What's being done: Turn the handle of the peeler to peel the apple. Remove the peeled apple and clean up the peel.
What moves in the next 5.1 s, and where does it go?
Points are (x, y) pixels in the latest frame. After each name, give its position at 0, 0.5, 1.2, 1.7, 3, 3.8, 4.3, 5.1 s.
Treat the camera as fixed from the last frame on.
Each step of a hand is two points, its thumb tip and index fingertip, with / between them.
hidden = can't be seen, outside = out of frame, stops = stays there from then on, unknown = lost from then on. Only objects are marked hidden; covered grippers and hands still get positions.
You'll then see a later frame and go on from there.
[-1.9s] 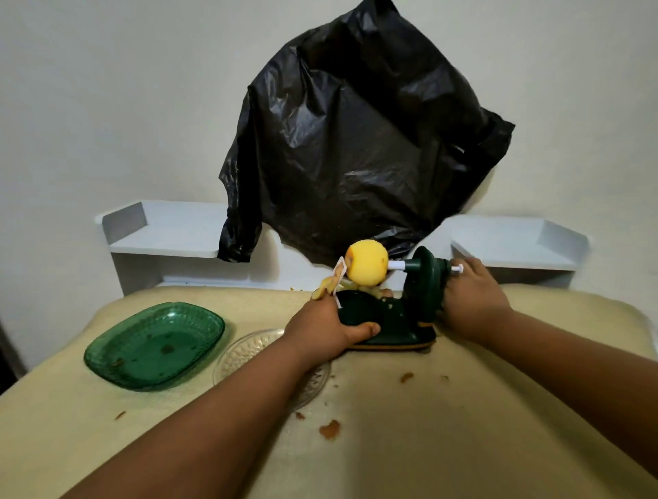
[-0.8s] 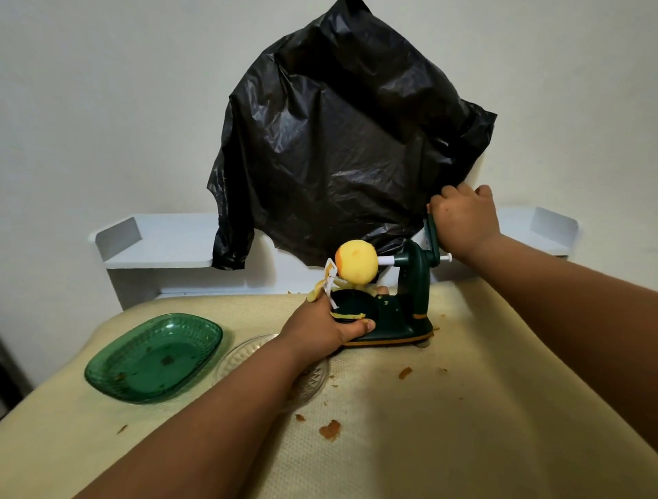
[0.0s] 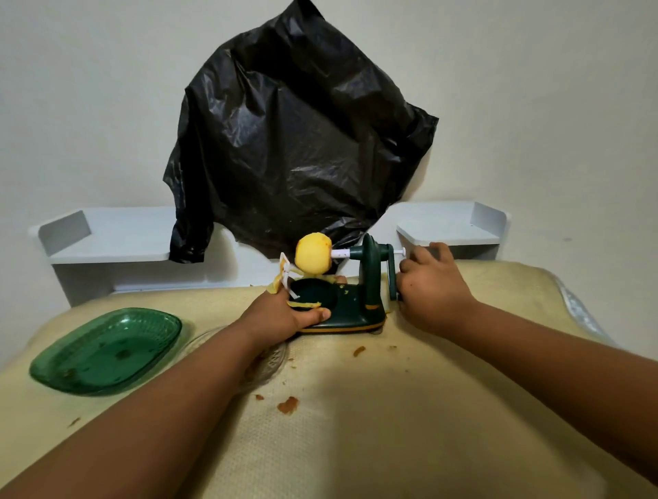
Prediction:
dark green hand-crank apple peeler: (349, 295) (341, 293) (347, 291) (345, 292) (342, 292) (342, 291) (342, 290) (314, 282)
peeled yellow apple: (314, 253) (307, 251) (316, 253) (314, 252) (314, 252) (314, 252) (305, 251) (241, 317)
long strip of apple peel: (277, 282) (277, 282) (277, 282) (273, 284) (261, 295) stops
left hand: (330, 306)/(306, 280) (326, 307)/(309, 284) (332, 311)/(327, 280) (324, 315)/(325, 284) (231, 280)/(242, 257) (282, 208)/(293, 216) (328, 256)/(322, 236) (255, 346)/(265, 313)
right hand: (399, 295)/(405, 290) (406, 253)/(395, 233) (393, 257)/(384, 244) (401, 211)/(364, 228) (386, 213)/(364, 238) (386, 211)/(365, 239) (377, 209)/(366, 240) (311, 252)/(309, 264)

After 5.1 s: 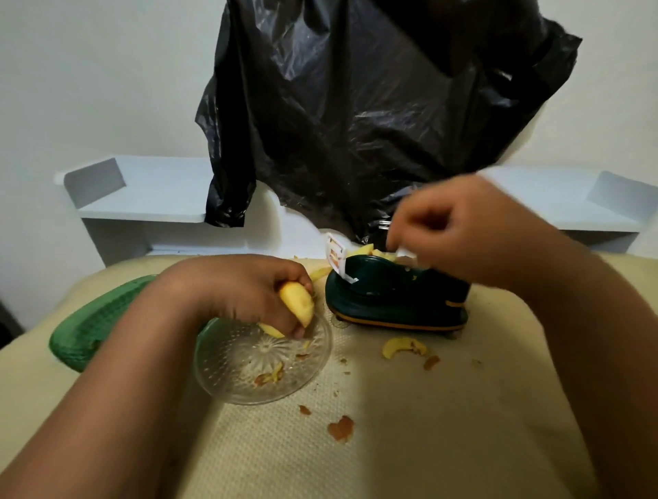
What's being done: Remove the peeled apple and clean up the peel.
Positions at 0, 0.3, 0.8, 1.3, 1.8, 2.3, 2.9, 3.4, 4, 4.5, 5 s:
dark green hand-crank apple peeler: (409, 288) (409, 288) (409, 288) (409, 288) (409, 288) (424, 273) (479, 300) (487, 310) (482, 296) stops
peeled yellow apple: (289, 309) (290, 328) (299, 323) stops
long strip of apple peel: (321, 273) (321, 273) (321, 273) (321, 273) (321, 273) (321, 273) (321, 273) (275, 298) (261, 302) (270, 260) (269, 238)
short curved piece of apple peel: (403, 345) (393, 345) (332, 339) (248, 331) (258, 369) (265, 378) (261, 379) hidden hidden hidden hidden
left hand: (302, 340)/(316, 298) (315, 314)/(320, 291) (304, 266)/(294, 271) (255, 287)/(259, 295) (228, 347)/(251, 317) (247, 369)/(241, 380) (246, 360)/(242, 365) (251, 284)/(253, 294) (248, 294)/(255, 301) (257, 247)/(260, 241) (269, 237)/(261, 227)
right hand: (388, 227)/(383, 243) (398, 339)/(400, 339) (375, 348)/(379, 346) (261, 308)/(268, 317) (387, 267)/(384, 279) (384, 250)/(385, 256) (435, 263)/(437, 277) (431, 263)/(425, 279) (257, 222)/(250, 235) (275, 272)/(274, 277) (271, 247)/(270, 254)

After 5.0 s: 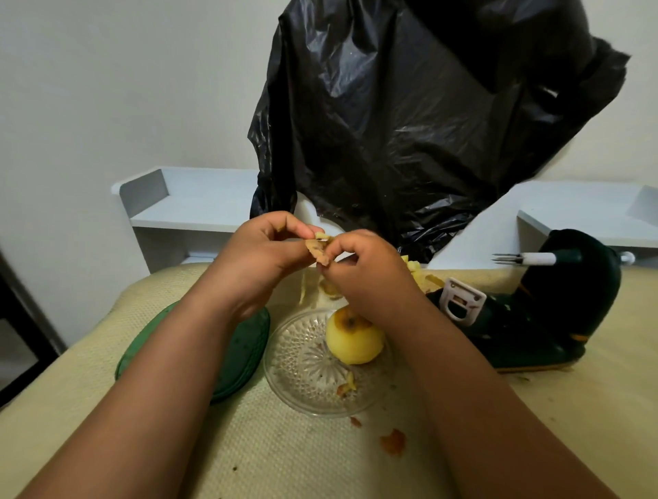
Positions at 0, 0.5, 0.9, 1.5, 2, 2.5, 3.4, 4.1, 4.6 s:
long strip of apple peel: (319, 252) (330, 259) (330, 256) (307, 229) (320, 249) (325, 251) (324, 245) (336, 256) (309, 228)
left hand: (318, 251)/(312, 242) (330, 261)/(324, 251) (320, 259)/(324, 242) (296, 223)/(294, 211) (317, 242)/(317, 232) (328, 250)/(326, 239) (322, 246)/(317, 232) (331, 266)/(329, 251) (299, 225)/(294, 214)
right hand: (318, 260)/(320, 268) (332, 249)/(336, 245) (333, 247)/(336, 235) (333, 257)/(328, 253) (334, 249)/(336, 246) (328, 243)/(340, 252) (335, 236)/(332, 239) (336, 242)/(352, 242) (338, 241)/(330, 236)

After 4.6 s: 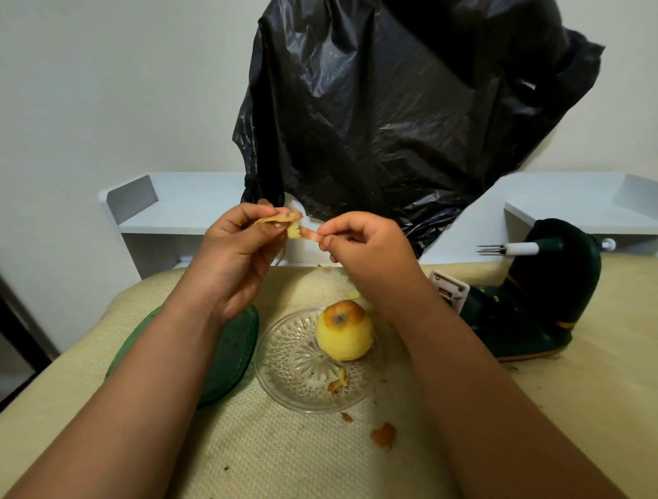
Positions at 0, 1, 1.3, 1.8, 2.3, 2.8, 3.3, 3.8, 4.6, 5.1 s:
long strip of apple peel: (294, 226) (310, 244) (318, 258) (296, 228) (315, 249) (296, 228) (282, 212) (271, 206) (284, 219) (297, 229)
left hand: (283, 224)/(277, 213) (301, 244)/(299, 231) (314, 265)/(313, 248) (284, 230)/(281, 217) (312, 252)/(314, 239) (291, 227)/(284, 218) (273, 213)/(272, 200) (263, 208)/(262, 194) (284, 217)/(270, 207) (290, 227)/(292, 214)
right hand: (324, 239)/(315, 234) (323, 242)/(322, 231) (321, 239)/(341, 238) (326, 241)/(320, 242) (320, 245)/(307, 235) (316, 243)/(324, 234) (297, 262)/(294, 254) (322, 240)/(316, 242) (320, 233)/(313, 218) (317, 231)/(305, 215)

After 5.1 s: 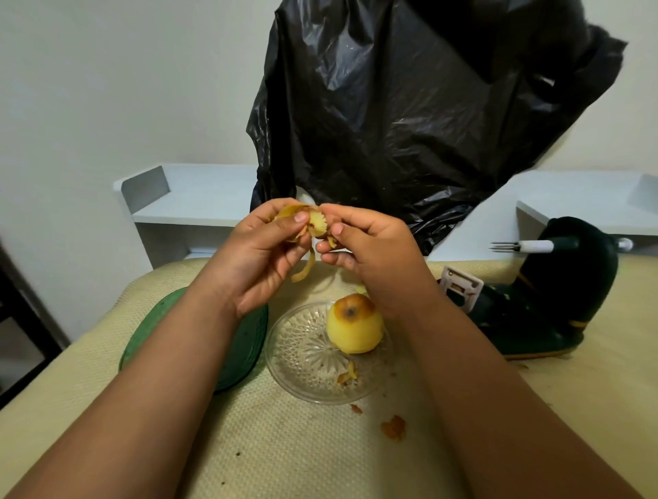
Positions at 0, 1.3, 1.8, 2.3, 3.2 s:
long strip of apple peel: (311, 221) (306, 220) (314, 231) (312, 229) (247, 246)
left hand: (303, 219)/(306, 206) (303, 219)/(304, 202) (315, 228)/(315, 211) (312, 228)/(327, 212) (247, 244)/(256, 226)
right hand: (330, 224)/(318, 207) (358, 273)/(358, 283) (341, 227)/(330, 230) (347, 216)/(335, 210) (277, 210)/(248, 219)

